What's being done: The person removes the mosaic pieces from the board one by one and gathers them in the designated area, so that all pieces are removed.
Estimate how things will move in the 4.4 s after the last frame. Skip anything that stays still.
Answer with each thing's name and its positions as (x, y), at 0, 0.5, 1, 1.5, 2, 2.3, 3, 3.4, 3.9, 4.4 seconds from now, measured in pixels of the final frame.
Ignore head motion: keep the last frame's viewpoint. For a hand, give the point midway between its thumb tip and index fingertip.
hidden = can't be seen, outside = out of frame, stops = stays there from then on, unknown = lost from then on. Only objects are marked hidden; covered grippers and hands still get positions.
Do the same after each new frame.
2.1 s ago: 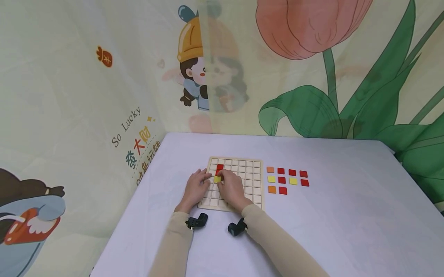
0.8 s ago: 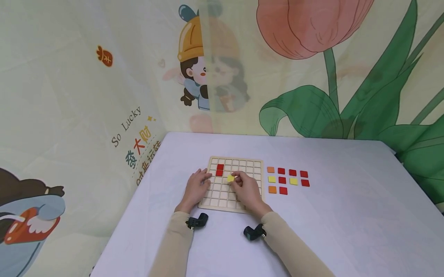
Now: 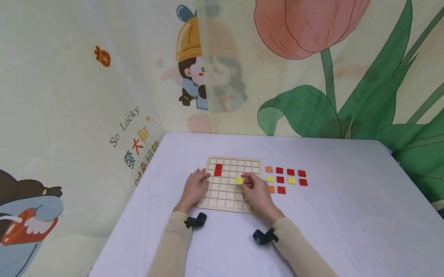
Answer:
yellow square mosaic tile: (239, 181) (251, 184) (260, 186) (271, 188) (280, 187) (284, 187) (293, 188) stops
right hand: (240, 182) (251, 185) (260, 186) (272, 188) (281, 188) (286, 188) (295, 189) stops

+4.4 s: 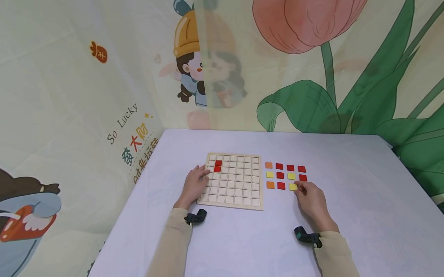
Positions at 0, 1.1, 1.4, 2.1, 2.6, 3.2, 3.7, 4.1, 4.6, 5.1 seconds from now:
right hand: (295, 188) (294, 182) (284, 182) (254, 173) (242, 172) (232, 169) (222, 170) (219, 169) stops

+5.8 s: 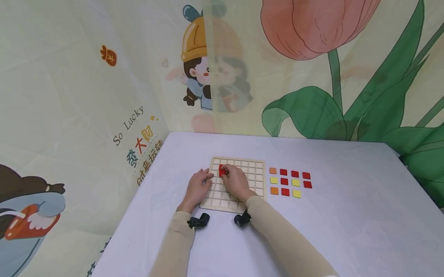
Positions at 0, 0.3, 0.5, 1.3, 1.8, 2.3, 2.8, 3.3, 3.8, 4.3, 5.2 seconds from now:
red square mosaic tile: (223, 172) (226, 174) (228, 177) (238, 184) (255, 184) (266, 188) (272, 192) (285, 189) (294, 188) (305, 188) (311, 193)
right hand: (220, 173) (224, 173) (226, 176) (237, 183) (254, 184) (266, 189) (272, 192) (285, 189) (295, 188) (307, 187) (314, 193)

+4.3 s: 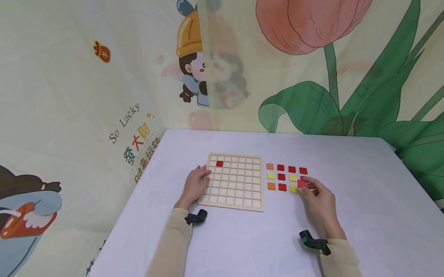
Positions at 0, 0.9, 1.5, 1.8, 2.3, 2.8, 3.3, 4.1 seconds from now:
red square mosaic tile: (302, 183) (308, 189) stops
right hand: (304, 182) (310, 188) (309, 189) (308, 190) (308, 191) (310, 189) (291, 186) (254, 188)

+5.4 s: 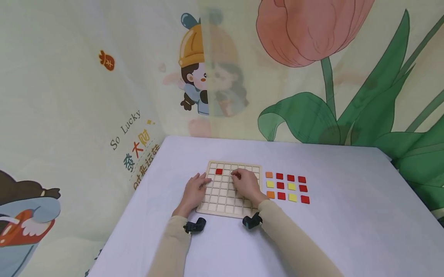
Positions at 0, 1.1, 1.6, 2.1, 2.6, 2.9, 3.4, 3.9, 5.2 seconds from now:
red square mosaic tile: (219, 172) (219, 172) (219, 171) (219, 171) (219, 170) (219, 171) (220, 171) (225, 172) (251, 194)
right hand: (231, 175) (221, 173) (218, 172) (218, 171) (218, 171) (216, 172) (218, 172) (223, 173) (250, 194)

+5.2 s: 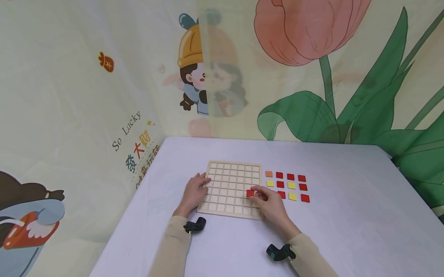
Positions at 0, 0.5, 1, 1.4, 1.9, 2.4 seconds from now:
red square mosaic tile: (250, 193) (261, 196) (269, 195) (269, 200) (271, 202) (271, 204)
right hand: (249, 193) (260, 197) (268, 197) (270, 202) stops

